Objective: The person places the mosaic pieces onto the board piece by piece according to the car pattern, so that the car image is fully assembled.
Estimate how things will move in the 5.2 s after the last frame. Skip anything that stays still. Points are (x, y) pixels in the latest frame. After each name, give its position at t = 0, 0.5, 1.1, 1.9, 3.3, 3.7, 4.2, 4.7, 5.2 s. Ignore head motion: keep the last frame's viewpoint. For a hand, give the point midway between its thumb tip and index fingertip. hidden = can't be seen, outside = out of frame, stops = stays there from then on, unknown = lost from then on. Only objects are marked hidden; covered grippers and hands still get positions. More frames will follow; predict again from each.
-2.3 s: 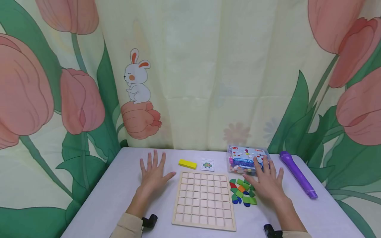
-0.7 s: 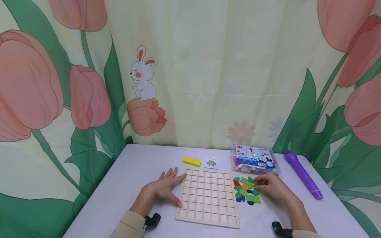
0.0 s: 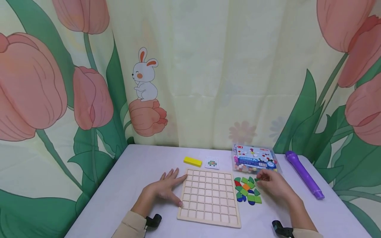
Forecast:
dark green quarter-circle tile: (257, 180) (228, 172) (206, 179) (202, 185) stops
right hand: (259, 182) (230, 171) (208, 180) (204, 186) (221, 173) (236, 170) (244, 175) (243, 180) (243, 181)

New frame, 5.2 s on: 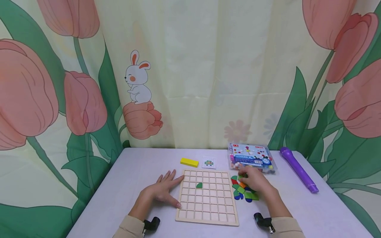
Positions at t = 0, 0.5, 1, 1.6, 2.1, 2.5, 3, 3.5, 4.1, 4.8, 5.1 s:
light green square tile: (241, 178) (240, 174) (228, 166) (216, 167) (208, 174) (206, 180) (206, 185) stops
right hand: (240, 179) (239, 173) (231, 168) (218, 170) (210, 177) (208, 182) (207, 186) (207, 188) (213, 174) (229, 171) (233, 174)

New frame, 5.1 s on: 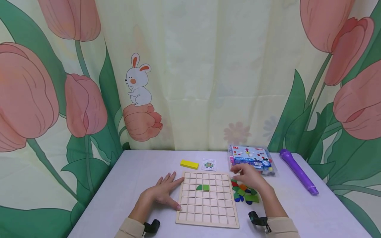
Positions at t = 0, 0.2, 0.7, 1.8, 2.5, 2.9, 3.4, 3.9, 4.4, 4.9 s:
dark green quarter-circle tile: (234, 180) (234, 180) (234, 179) (230, 173) (217, 176) (211, 180) (206, 187) (207, 187) (211, 187) (212, 185)
right hand: (233, 176) (234, 178) (236, 180) (231, 173) (219, 175) (215, 180) (215, 185) (206, 190) (212, 190) (214, 185)

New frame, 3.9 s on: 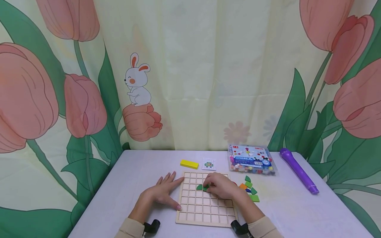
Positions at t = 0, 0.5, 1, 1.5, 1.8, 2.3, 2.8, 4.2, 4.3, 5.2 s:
right hand: (206, 190) (212, 189) (214, 185) (217, 188) (217, 188) (215, 191) (216, 191) (247, 178) stops

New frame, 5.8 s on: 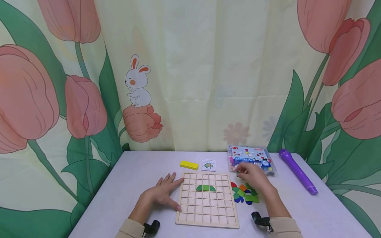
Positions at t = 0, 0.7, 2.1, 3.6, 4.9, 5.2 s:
dark green quarter-circle tile: (238, 175) (217, 178) (192, 194) stops
right hand: (238, 175) (220, 178) (193, 195) (206, 182) (247, 184) (249, 187)

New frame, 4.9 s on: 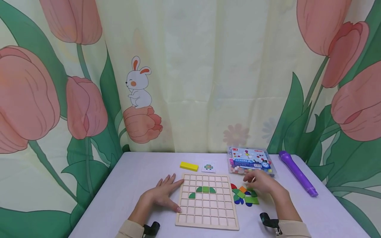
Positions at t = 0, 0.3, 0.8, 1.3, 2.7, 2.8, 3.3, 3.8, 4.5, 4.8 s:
light green square tile: (248, 185) (248, 186) (248, 186) (245, 177) (214, 178) (213, 179) (206, 182) (202, 188) (199, 195) (198, 195)
right hand: (247, 186) (249, 189) (250, 188) (245, 178) (217, 181) (215, 181) (208, 184) (205, 190) (201, 198) (200, 199)

